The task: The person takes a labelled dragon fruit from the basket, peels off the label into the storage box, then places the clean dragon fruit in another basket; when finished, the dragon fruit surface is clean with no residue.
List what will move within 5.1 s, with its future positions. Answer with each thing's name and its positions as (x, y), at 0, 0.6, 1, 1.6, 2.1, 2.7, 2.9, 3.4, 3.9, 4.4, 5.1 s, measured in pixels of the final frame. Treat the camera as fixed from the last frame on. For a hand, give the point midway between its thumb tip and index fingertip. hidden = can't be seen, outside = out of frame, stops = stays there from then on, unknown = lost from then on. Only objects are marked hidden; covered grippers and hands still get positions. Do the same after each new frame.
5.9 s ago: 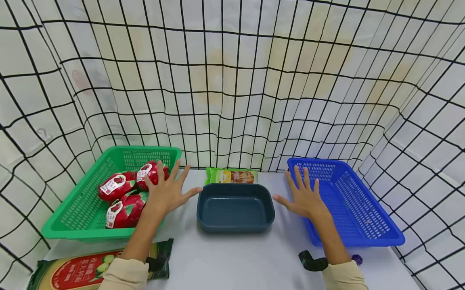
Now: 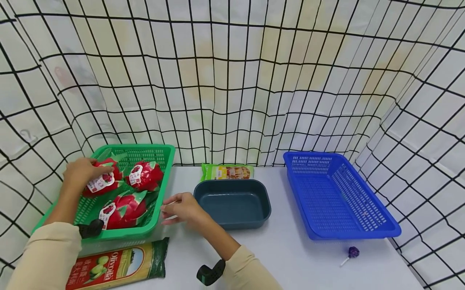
red dragon fruit with green tips: (102, 178) (114, 167) (143, 194) (191, 240) (196, 256) (207, 263) (209, 259) (214, 255) stops
white and red fruit label sticker: (100, 181) (112, 175) (136, 205) (179, 257) (186, 271) (209, 275) (215, 267) (224, 257) (229, 264) stops
left hand: (95, 164) (101, 154) unknown
right hand: (154, 205) (178, 193) (196, 195) (225, 202) (230, 210) (226, 223) (224, 228) (217, 232) (215, 249) (217, 255) (216, 254)

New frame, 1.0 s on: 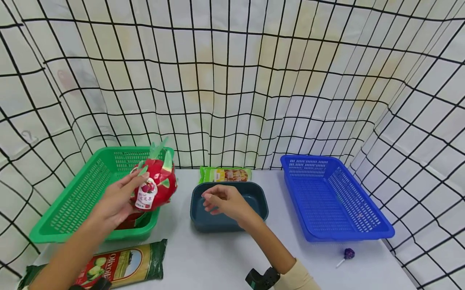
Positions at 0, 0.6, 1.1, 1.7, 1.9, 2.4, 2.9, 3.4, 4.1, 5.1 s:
red dragon fruit with green tips: (143, 195) (190, 241) (194, 257) (206, 264) (208, 261) (212, 256) (214, 259) stops
white and red fruit label sticker: (136, 206) (178, 258) (184, 271) (208, 276) (214, 268) (223, 257) (227, 265) (228, 269) (226, 268) (225, 274)
right hand: (196, 196) (223, 203) (228, 211) (225, 224) (223, 228) (216, 233) (214, 250) (216, 255) (214, 254) (212, 258)

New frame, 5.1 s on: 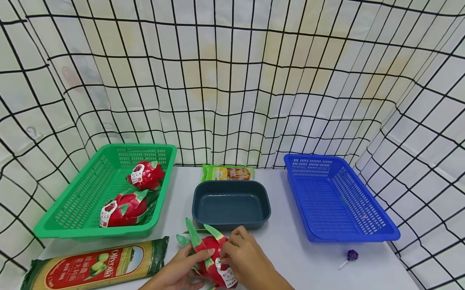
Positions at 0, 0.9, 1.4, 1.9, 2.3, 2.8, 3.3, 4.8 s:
white and red fruit label sticker: (226, 273) (226, 274) (225, 273) (225, 274) (225, 273) (226, 275) (226, 276) (234, 205)
right hand: (213, 257) (214, 260) (213, 262) (213, 261) (215, 262) (213, 261) (216, 269) (229, 194)

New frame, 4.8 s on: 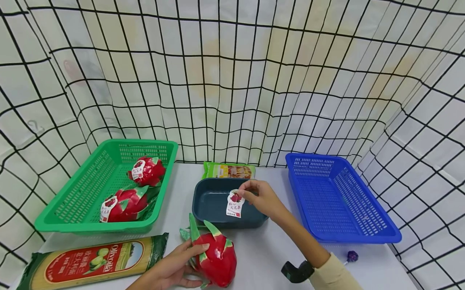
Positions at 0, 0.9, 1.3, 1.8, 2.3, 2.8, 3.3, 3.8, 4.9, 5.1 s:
white and red fruit label sticker: (235, 204) (214, 206) (215, 208) (214, 207) (210, 208) stops
right hand: (229, 192) (208, 197) (208, 200) (206, 200) (205, 201) (206, 200) (206, 197) (206, 202) (200, 210) (200, 211)

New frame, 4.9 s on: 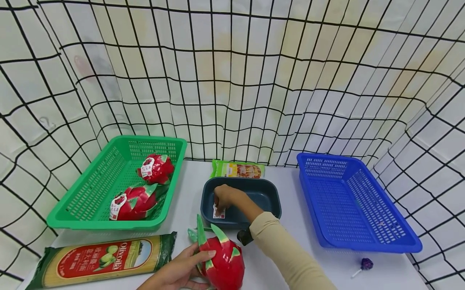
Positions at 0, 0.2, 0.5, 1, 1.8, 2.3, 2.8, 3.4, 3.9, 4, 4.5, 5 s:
red dragon fruit with green tips: (223, 263) (223, 262) (223, 262) (222, 262) (223, 260) (223, 257) (224, 254) (250, 233) (301, 215) (314, 210) (348, 208) (345, 215)
right hand: (208, 209) (208, 210) (207, 205) (207, 206) (236, 192) (328, 172) (383, 203) (383, 201) (379, 201) stops

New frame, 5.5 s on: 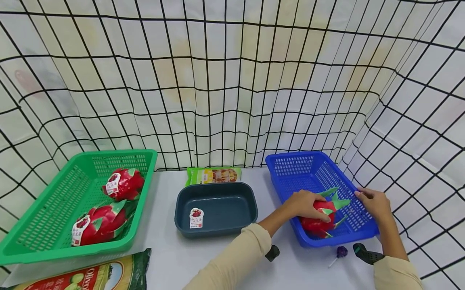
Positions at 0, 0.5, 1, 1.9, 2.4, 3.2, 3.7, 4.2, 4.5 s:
left hand: (317, 209) (315, 211) (316, 210) (317, 213) (316, 208) (309, 214) (280, 220) (221, 189) (175, 170)
right hand: (348, 191) (346, 188) (346, 188) (346, 189) (346, 190) (347, 190) (351, 190) (344, 178) (309, 168)

